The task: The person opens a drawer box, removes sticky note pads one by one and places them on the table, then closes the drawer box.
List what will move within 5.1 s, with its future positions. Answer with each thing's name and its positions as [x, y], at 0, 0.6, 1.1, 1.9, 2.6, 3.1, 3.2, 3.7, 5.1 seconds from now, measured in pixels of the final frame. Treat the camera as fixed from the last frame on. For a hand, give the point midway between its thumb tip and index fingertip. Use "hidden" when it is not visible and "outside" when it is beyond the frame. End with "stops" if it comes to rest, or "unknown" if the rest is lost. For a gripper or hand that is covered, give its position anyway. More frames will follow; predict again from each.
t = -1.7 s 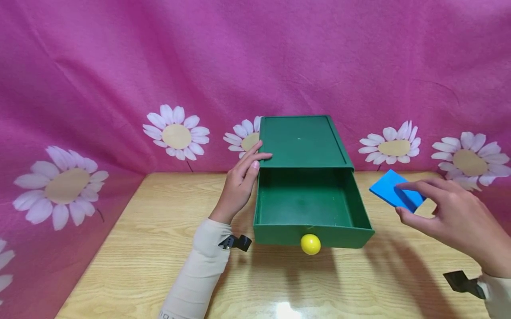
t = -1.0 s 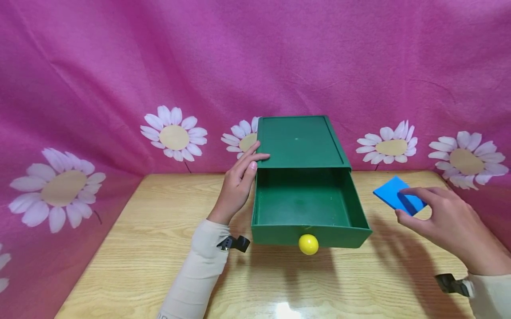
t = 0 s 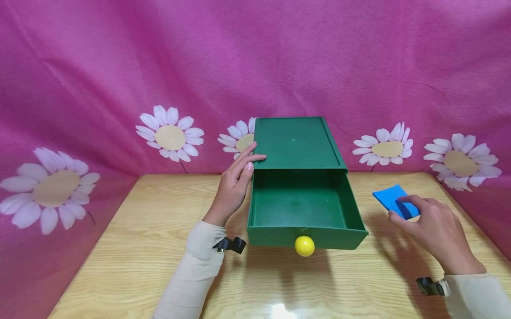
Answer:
blue sticky note pad: [397, 203] [399, 206] [400, 207] [402, 213] [402, 219] [402, 221] stops
right hand: [390, 205] [391, 208] [394, 209] [396, 213] [398, 218] [398, 221] stops

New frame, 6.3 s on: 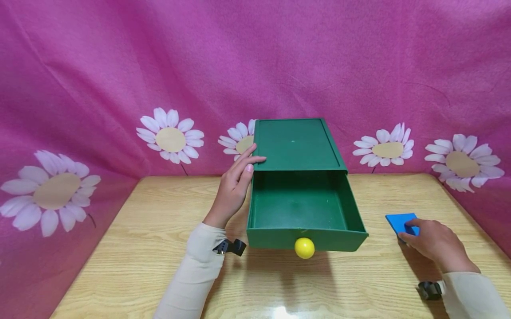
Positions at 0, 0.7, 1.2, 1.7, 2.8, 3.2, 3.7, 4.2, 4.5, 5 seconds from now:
right hand: [401, 227] [401, 228] [401, 227] [399, 223] [378, 209] [375, 210] [377, 213] [371, 224] [364, 233] [342, 245]

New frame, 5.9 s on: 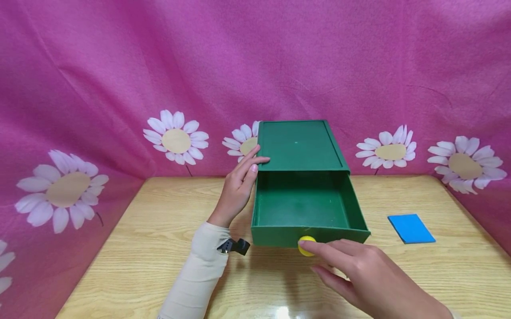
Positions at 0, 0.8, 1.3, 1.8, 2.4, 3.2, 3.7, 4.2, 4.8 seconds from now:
green drawer with yellow knob: [308, 230] [308, 230] [308, 230] [308, 227] [306, 220] [306, 209] [304, 202] [304, 195] [303, 189]
right hand: [306, 257] [305, 250] [305, 251] [305, 248] [303, 240] [303, 225] [302, 217] [301, 207] [299, 200]

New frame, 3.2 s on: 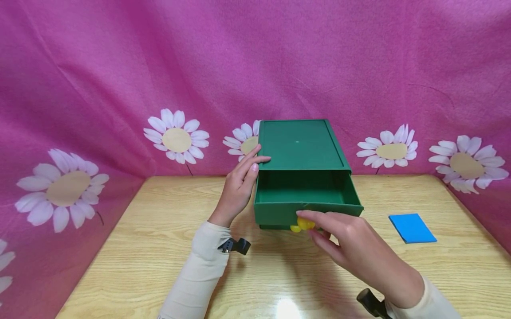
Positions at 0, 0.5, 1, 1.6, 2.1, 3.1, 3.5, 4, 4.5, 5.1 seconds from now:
green drawer with yellow knob: [307, 208] [305, 202] [305, 194] [304, 188] [303, 185] stops
right hand: [304, 225] [303, 216] [302, 207] [300, 199] [300, 195] stops

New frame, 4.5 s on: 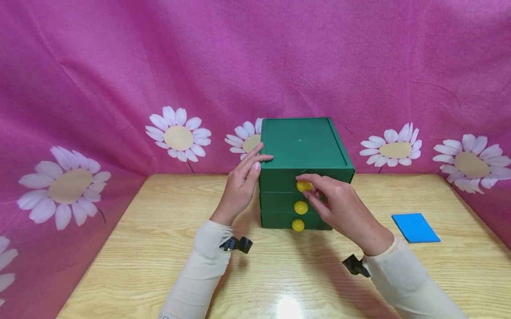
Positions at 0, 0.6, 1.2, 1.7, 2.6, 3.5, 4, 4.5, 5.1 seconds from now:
right hand: [302, 189] [302, 190] [303, 201] [303, 207] [302, 209] [300, 210] stops

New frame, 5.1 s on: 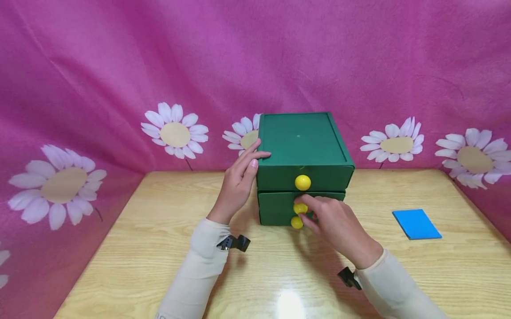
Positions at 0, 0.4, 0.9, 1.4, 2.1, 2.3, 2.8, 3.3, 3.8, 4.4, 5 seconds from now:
green drawer with yellow knob: [301, 203] [301, 203] [302, 203] [301, 206] [302, 208] [303, 209] [303, 212] [303, 214] [303, 216] [304, 219] [305, 222]
right hand: [298, 210] [298, 210] [299, 211] [299, 213] [300, 216] [300, 217] [301, 220] [301, 224] [301, 227] [302, 230] [303, 234]

